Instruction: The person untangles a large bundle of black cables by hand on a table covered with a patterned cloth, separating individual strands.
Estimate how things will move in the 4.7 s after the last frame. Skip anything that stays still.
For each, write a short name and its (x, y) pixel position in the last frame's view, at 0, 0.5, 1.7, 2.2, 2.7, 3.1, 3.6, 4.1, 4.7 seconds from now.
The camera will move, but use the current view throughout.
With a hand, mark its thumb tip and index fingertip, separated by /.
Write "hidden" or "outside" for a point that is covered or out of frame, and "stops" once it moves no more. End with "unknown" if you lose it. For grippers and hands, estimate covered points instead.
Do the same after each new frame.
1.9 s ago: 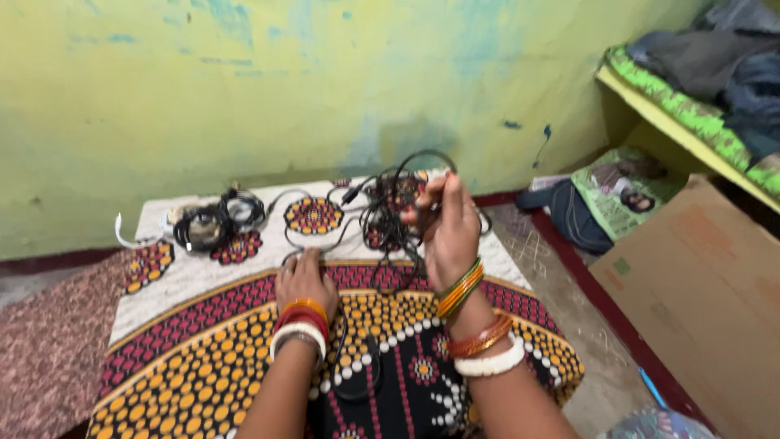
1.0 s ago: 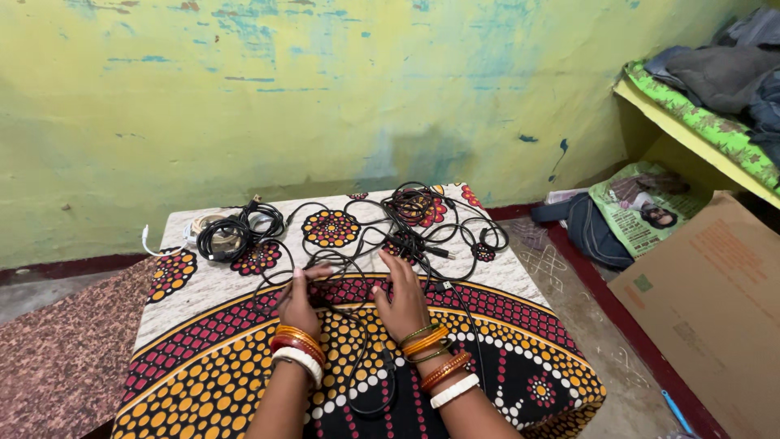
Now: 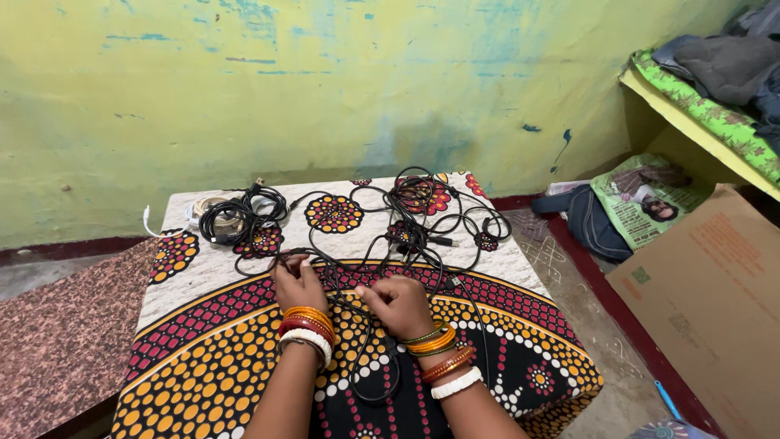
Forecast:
tangled black cable: (351, 268) (357, 255) (364, 257) (366, 261) (371, 258) (366, 266) (352, 264) stops
left hand: (303, 260)/(301, 256) (316, 256)/(308, 248) (293, 258)/(306, 263) (320, 283)/(306, 262) (285, 273)/(290, 273) (309, 278)/(307, 298) (305, 281)/(305, 260) (337, 292)/(321, 253) (309, 272)/(248, 276)
right hand: (359, 291)/(377, 304) (388, 278)/(387, 259) (401, 250)/(388, 245) (424, 255)/(421, 249) (441, 260)/(437, 246) (438, 256)/(439, 244) (375, 283)/(382, 258) (344, 309)/(357, 281) (409, 279)/(398, 264)

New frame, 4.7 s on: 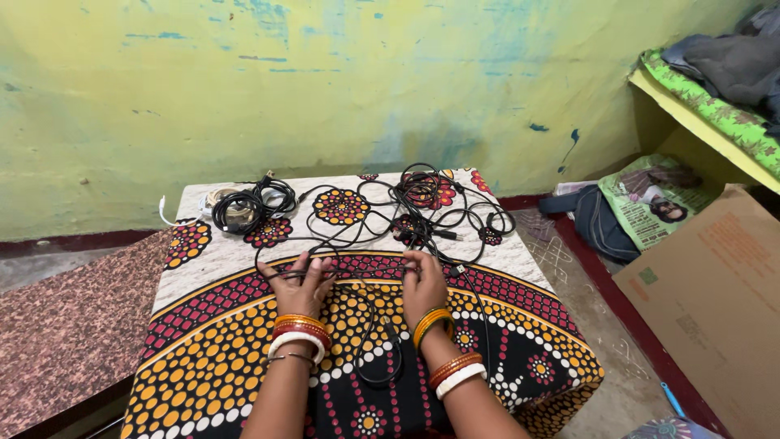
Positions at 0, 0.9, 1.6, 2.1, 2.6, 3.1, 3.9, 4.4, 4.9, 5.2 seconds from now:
tangled black cable: (360, 251) (362, 255) (369, 254) (391, 251) (393, 250) (379, 249) (373, 253) (375, 256) (381, 251) (383, 255)
left hand: (318, 262)/(258, 264) (317, 256)/(287, 243) (267, 257)/(261, 251) (319, 283)/(310, 276) (382, 275)/(378, 257) (302, 250)/(317, 252) (338, 265)/(355, 256) (339, 265)/(354, 258) (357, 272)/(365, 267) (381, 294)/(382, 270)
right hand: (416, 271)/(406, 256) (378, 286)/(370, 274) (476, 246)/(448, 241) (454, 251)/(437, 239) (415, 263)/(404, 256) (416, 260)/(411, 262) (391, 268)/(395, 255) (389, 274)/(386, 253) (412, 246)/(413, 245) (403, 252)/(402, 259)

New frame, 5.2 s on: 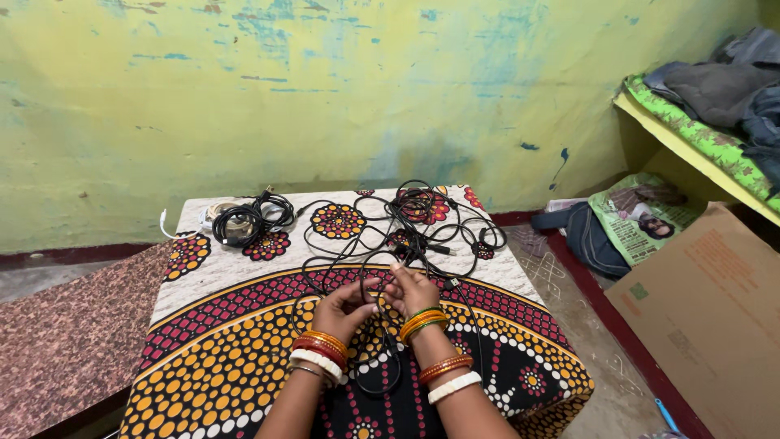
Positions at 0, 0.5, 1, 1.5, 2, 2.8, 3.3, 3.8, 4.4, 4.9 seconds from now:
left hand: (375, 307)/(376, 283) (348, 266)/(358, 277) (368, 275)/(363, 270) (367, 277)/(371, 277) (353, 273)/(367, 290) (362, 280)/(358, 276) (372, 292)/(367, 272) (369, 284)/(351, 254) (367, 280)/(371, 282) (361, 280)/(365, 281)
right hand: (397, 266)/(396, 272) (383, 281)/(382, 280) (388, 279)/(380, 282) (401, 273)/(394, 266) (387, 282)/(383, 274) (376, 276)/(376, 269) (439, 252)/(430, 251) (399, 281)/(391, 279) (393, 284)/(386, 284) (387, 289)/(392, 276)

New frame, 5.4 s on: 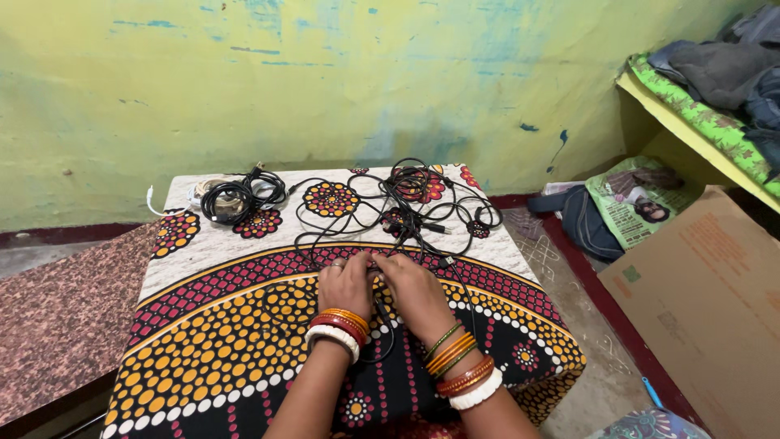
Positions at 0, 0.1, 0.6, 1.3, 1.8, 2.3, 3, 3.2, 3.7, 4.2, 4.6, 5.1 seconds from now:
tangled black cable: (372, 248) (374, 245) (384, 246) (374, 249) (385, 254) (397, 248) (401, 249) (400, 250) (377, 245) (373, 256) stops
left hand: (371, 271)/(366, 255) (374, 267)/(363, 248) (366, 269)/(360, 253) (277, 266)/(282, 256) (248, 269)/(243, 262) (353, 252)/(349, 213) (402, 278)/(388, 269) (391, 266)/(388, 267) (352, 253)/(364, 260) (354, 261)/(351, 265) stops
right hand: (387, 276)/(377, 257) (389, 266)/(384, 253) (431, 244)/(422, 241) (424, 253)/(416, 251) (428, 254)/(419, 251) (425, 254)/(415, 250) (419, 257)/(410, 253) (415, 257)/(404, 253) (387, 266)/(374, 265) (386, 269)/(381, 264) (393, 266)/(378, 267) (392, 267)/(373, 267)

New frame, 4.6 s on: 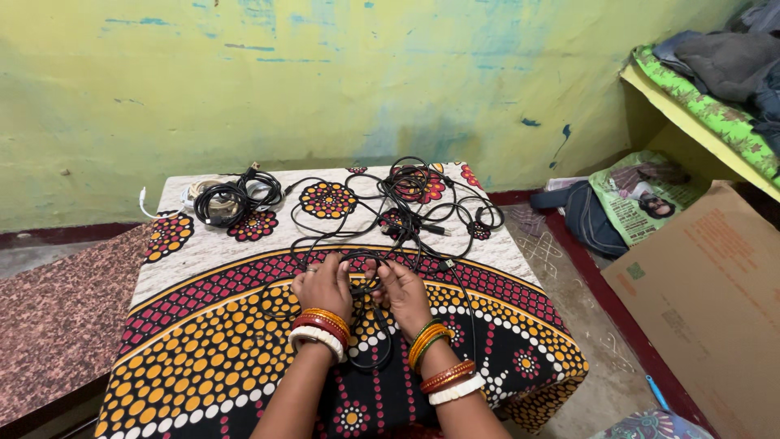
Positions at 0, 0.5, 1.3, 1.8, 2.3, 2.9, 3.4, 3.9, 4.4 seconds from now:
tangled black cable: (363, 256) (362, 259) (372, 249) (391, 250) (390, 252) (392, 259) (392, 259) (380, 255) (376, 257)
left hand: (345, 261)/(342, 262) (340, 259)/(342, 261) (360, 272)/(365, 256) (376, 268)/(364, 246) (354, 258)/(344, 255) (389, 295)/(375, 295) (390, 280)/(384, 276) (351, 262)/(360, 264) (362, 269)/(375, 270)
right hand: (383, 266)/(369, 267) (382, 267)/(364, 267) (379, 271)/(374, 252) (450, 255)/(444, 251) (446, 255)/(439, 254) (449, 256)/(439, 255) (419, 254)/(415, 251) (387, 266)/(389, 263) (391, 265)/(394, 262)

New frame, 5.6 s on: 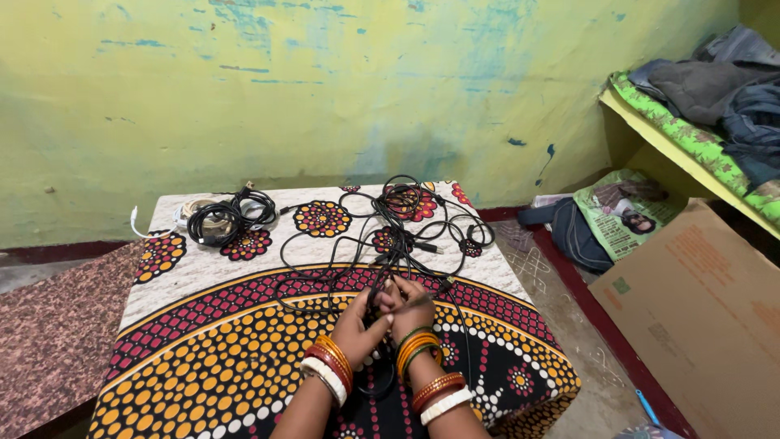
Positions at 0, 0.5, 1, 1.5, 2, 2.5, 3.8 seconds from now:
tangled black cable: (381, 278) (375, 267) (370, 270) (371, 273) (377, 262) (403, 260) (375, 267)
left hand: (392, 321)/(391, 303) (363, 276)/(366, 277) (349, 260)/(364, 281) (357, 271)/(361, 280) (376, 275)/(376, 269) (366, 300)/(358, 305) (359, 272)/(366, 276)
right hand: (389, 282)/(391, 281) (386, 282)/(381, 277) (382, 287)/(384, 261) (380, 289)/(378, 275) (378, 291)/(376, 255) (452, 243)/(443, 243) (391, 281)/(380, 281)

